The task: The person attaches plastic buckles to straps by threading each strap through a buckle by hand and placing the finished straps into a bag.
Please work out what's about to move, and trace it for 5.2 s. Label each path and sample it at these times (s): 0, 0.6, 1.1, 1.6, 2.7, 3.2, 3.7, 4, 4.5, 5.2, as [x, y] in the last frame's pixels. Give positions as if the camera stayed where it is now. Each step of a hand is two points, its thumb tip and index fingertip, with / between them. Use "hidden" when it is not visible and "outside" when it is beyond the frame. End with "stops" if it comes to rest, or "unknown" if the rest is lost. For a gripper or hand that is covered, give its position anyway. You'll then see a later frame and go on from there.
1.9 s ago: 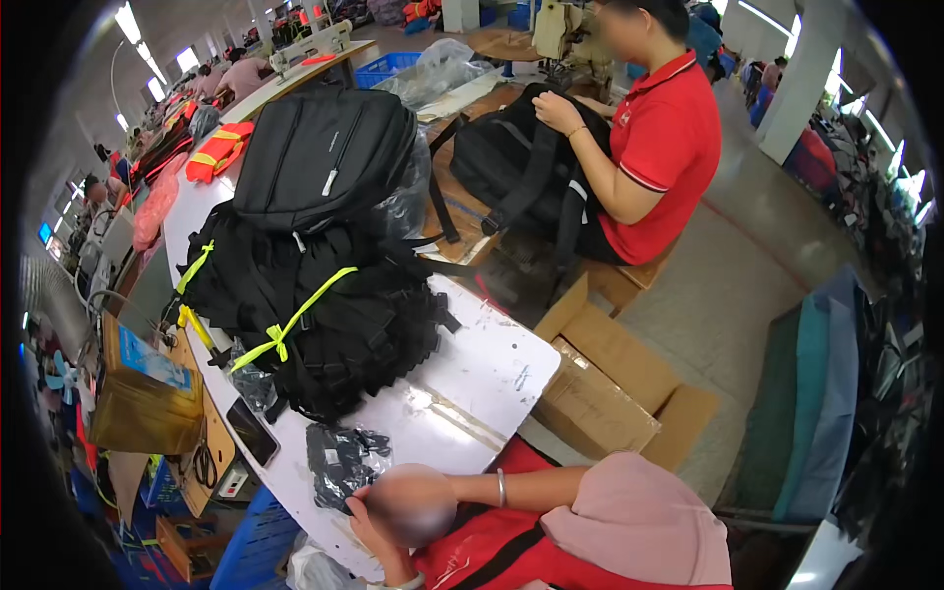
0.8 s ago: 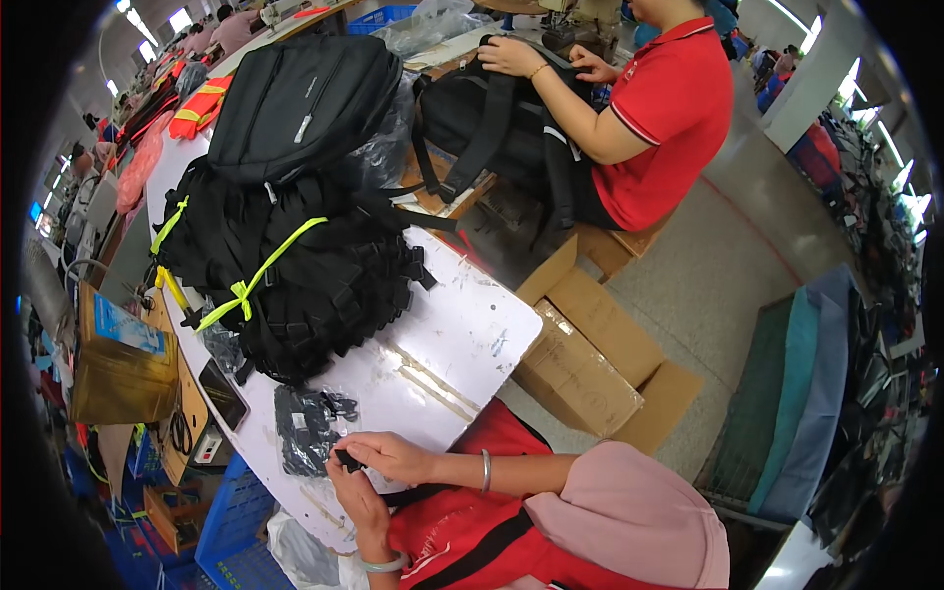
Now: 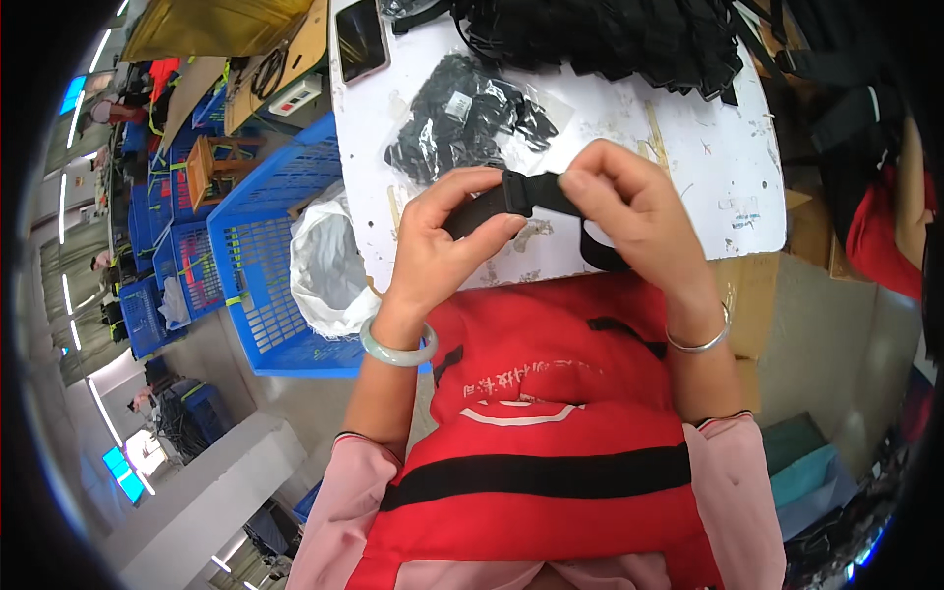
black webbing strap with slider: [543, 192] [542, 226] [551, 230] [439, 228] [357, 251] hidden hidden hidden hidden hidden
black webbing strap with slider: hidden hidden hidden hidden hidden [522, 76] [581, 194] [542, 254] [574, 258] [555, 276]
left hand: [512, 220]/[501, 185] [534, 247]/[533, 209] [559, 248]/[540, 235] [251, 261]/[263, 238] [290, 265]/[288, 260] [500, 200]/[510, 189] [376, 296]/[385, 279] [386, 178]/[400, 174] [522, 151]/[516, 133] [507, 141]/[506, 143]
right hand: [572, 182]/[577, 198] [576, 210]/[587, 216] [564, 205]/[558, 213] [567, 226]/[577, 187] outside [546, 216]/[554, 203] [783, 97]/[742, 73] [700, 181]/[664, 195] [633, 185]/[640, 189] [608, 180]/[615, 177]

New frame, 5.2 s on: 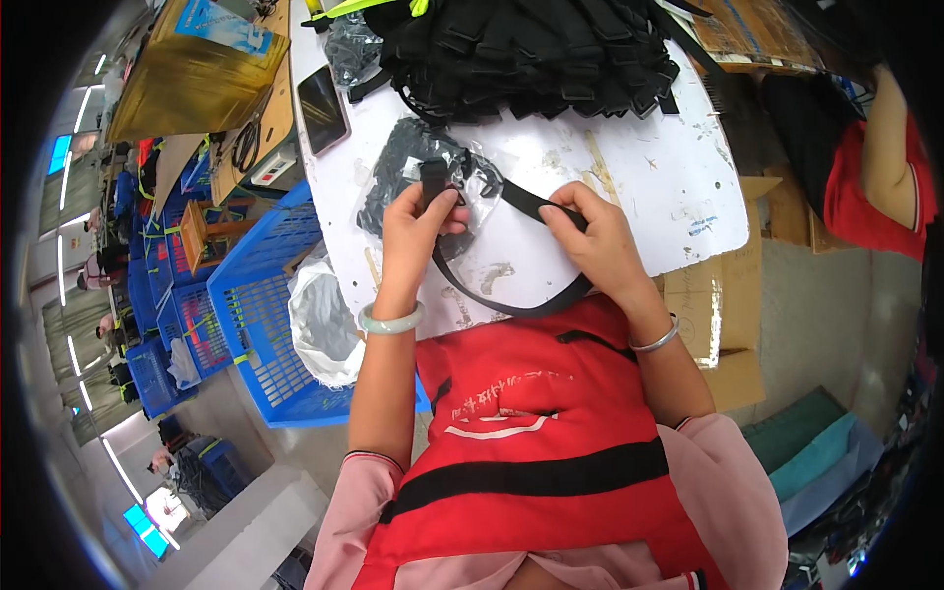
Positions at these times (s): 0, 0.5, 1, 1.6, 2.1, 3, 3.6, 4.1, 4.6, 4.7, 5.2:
black webbing strap with slider: [513, 311] [501, 325] [501, 343] [510, 346] [461, 337] [494, 354] [497, 267] [473, 279] [489, 291] [490, 287] [490, 304]
small black plastic buckle: [459, 199] [454, 218] [463, 238] [474, 255] hidden hidden hidden hidden hidden hidden hidden
left hand: [453, 196]/[454, 196] [439, 209]/[446, 206] [453, 244]/[451, 227] [474, 267]/[469, 246] [403, 252]/[415, 261] [397, 289]/[460, 243] [479, 308]/[466, 265] [482, 303]/[470, 266] [489, 315]/[483, 276] [488, 314]/[482, 276] [494, 323]/[488, 284]
right hand: [547, 216]/[555, 210] [499, 234]/[508, 224] [488, 245]/[497, 239] [494, 260]/[502, 257] [487, 277]/[488, 253] [482, 289]/[480, 308] [565, 217]/[539, 212] [505, 248]/[518, 256] [508, 271]/[517, 286] [514, 268]/[523, 279] [511, 295]/[527, 297]

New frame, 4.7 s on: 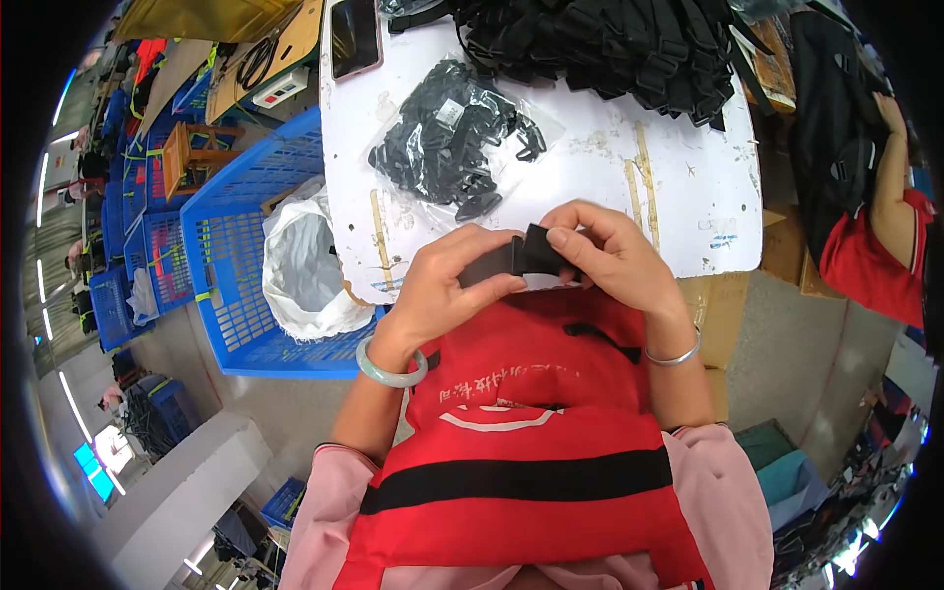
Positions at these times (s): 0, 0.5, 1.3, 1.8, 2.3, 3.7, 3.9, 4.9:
black webbing strap with slider: [519, 255] [514, 273] [434, 218] [211, 309] [323, 256] hidden hidden hidden
black webbing strap with slider: hidden hidden hidden hidden hidden [512, 236] [501, 254] [506, 257]
left hand: [510, 284]/[512, 242] [514, 295]/[518, 251] [270, 272]/[283, 254] [176, 335]/[185, 322] [318, 273]/[326, 272] [393, 296]/[392, 287] [305, 285]/[309, 275] [491, 151]/[484, 141]
right hand: [552, 240]/[556, 253] [540, 268]/[554, 274] [544, 240]/[558, 197] [558, 200]/[551, 188] [583, 45]/[592, 7] [735, 142]/[706, 140] [771, 186]/[757, 194] [560, 223]/[565, 237]

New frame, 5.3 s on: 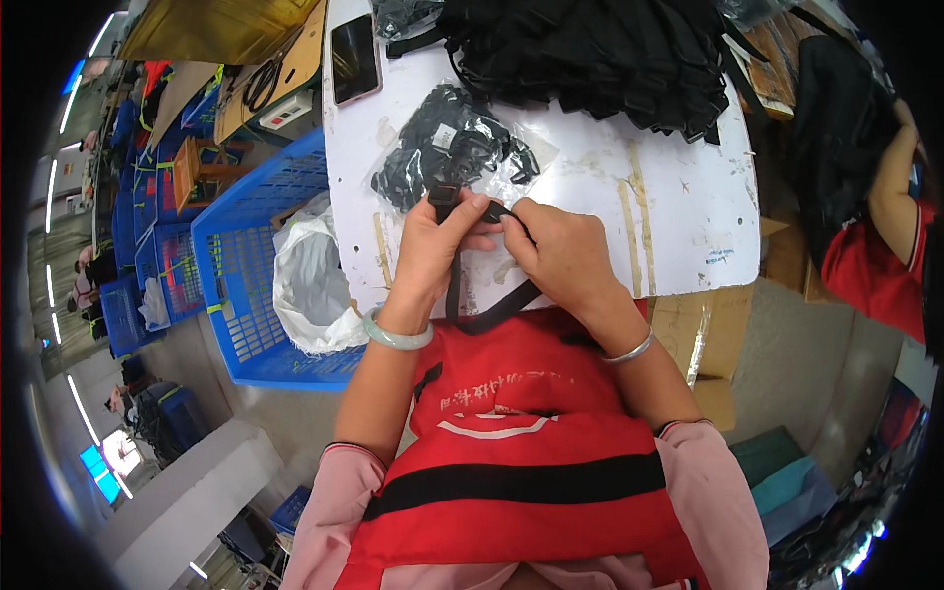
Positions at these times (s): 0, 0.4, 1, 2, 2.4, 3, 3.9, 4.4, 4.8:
black webbing strap with slider: [487, 319] [487, 329] [490, 331] [486, 340] [484, 337] [515, 345] [538, 379] [538, 396] [529, 362]
small black plastic buckle: [493, 211] [501, 230] [506, 244] hidden hidden hidden hidden hidden hidden
left hand: [481, 199]/[481, 198] [488, 234]/[492, 212] [493, 250]/[498, 228] [501, 254]/[501, 250] [462, 233]/[476, 221] [480, 313]/[498, 219] [523, 344]/[550, 234] [528, 384]/[538, 295] [528, 339]/[520, 316]
right hand: [512, 223]/[525, 227] [522, 239]/[532, 245] [526, 254]/[534, 259] [513, 261]/[523, 252] [513, 265]/[510, 277] [522, 274]/[517, 295] [539, 296]/[521, 307] [528, 348]/[518, 354] [526, 327]/[514, 317]

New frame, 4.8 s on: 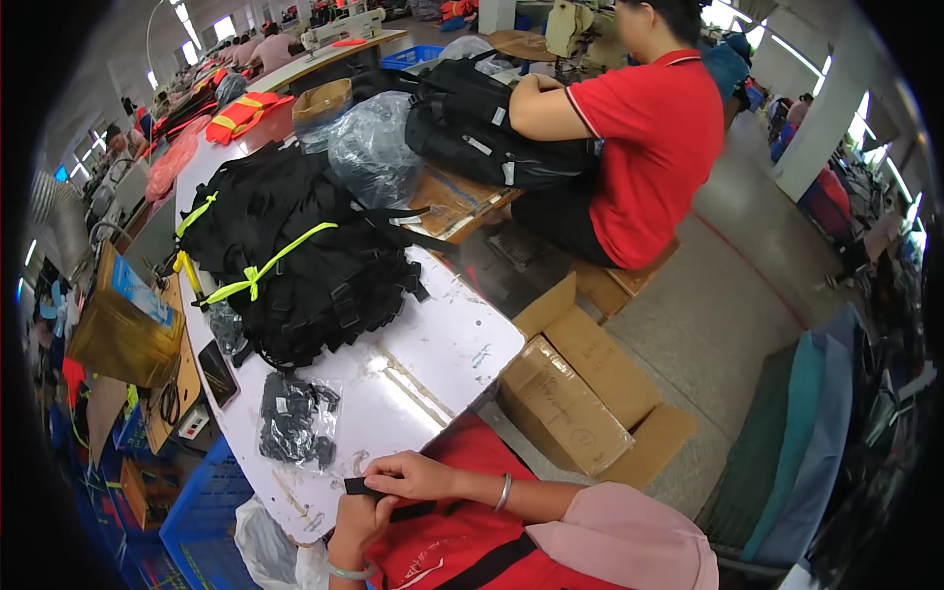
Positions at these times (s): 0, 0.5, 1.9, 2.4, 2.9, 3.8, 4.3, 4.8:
black webbing strap with slider: [406, 510] [379, 500] [342, 468] [342, 472] [299, 461] [242, 559] [263, 521] hidden
left hand: [397, 498]/[388, 489] [358, 501]/[347, 484] [359, 481]/[344, 461] [350, 479]/[342, 465] [244, 509]/[250, 501] [219, 569]/[225, 568] [292, 512]/[294, 510] [334, 448]/[346, 438]
right hand: [370, 483]/[366, 484] [375, 430]/[365, 449] [371, 448]/[384, 449] [355, 477]/[352, 461] [360, 442]/[352, 421] [359, 487]/[352, 481] [338, 317]/[325, 297] [349, 453]/[331, 436]

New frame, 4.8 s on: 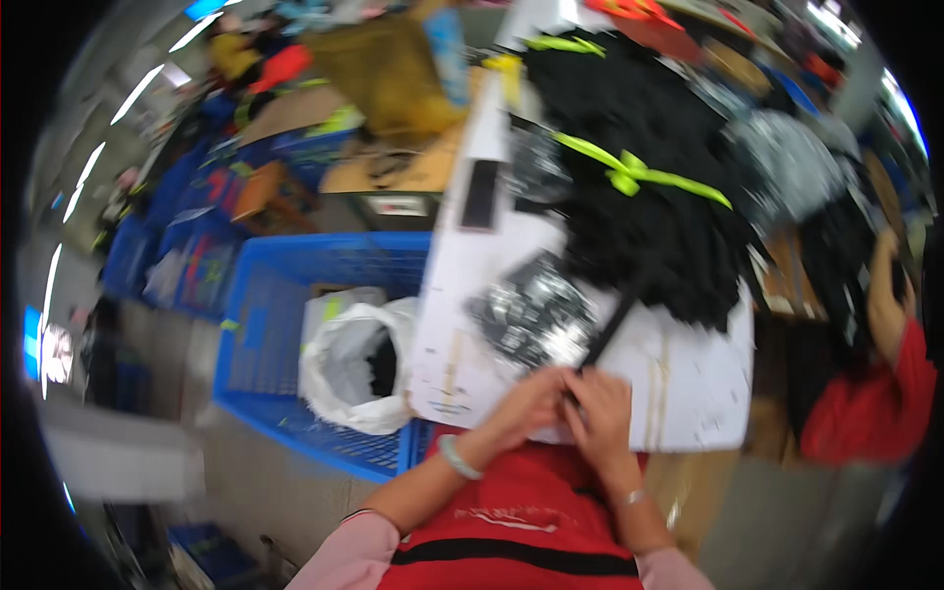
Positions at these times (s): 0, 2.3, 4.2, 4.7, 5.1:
black webbing strap with slider: [606, 332] [557, 430] [527, 475] [534, 467] [537, 463]
small black plastic buckle: hidden hidden [548, 372] [555, 376] [558, 392]
left hand: [552, 376]/[567, 376] [551, 336]/[550, 322] [545, 366]/[552, 360] [546, 376]/[550, 360] [551, 396]/[557, 374]
right hand: [572, 402]/[577, 376] [639, 389]/[636, 387] [562, 382]/[568, 381] [567, 386]/[572, 389] [572, 401]/[567, 401]

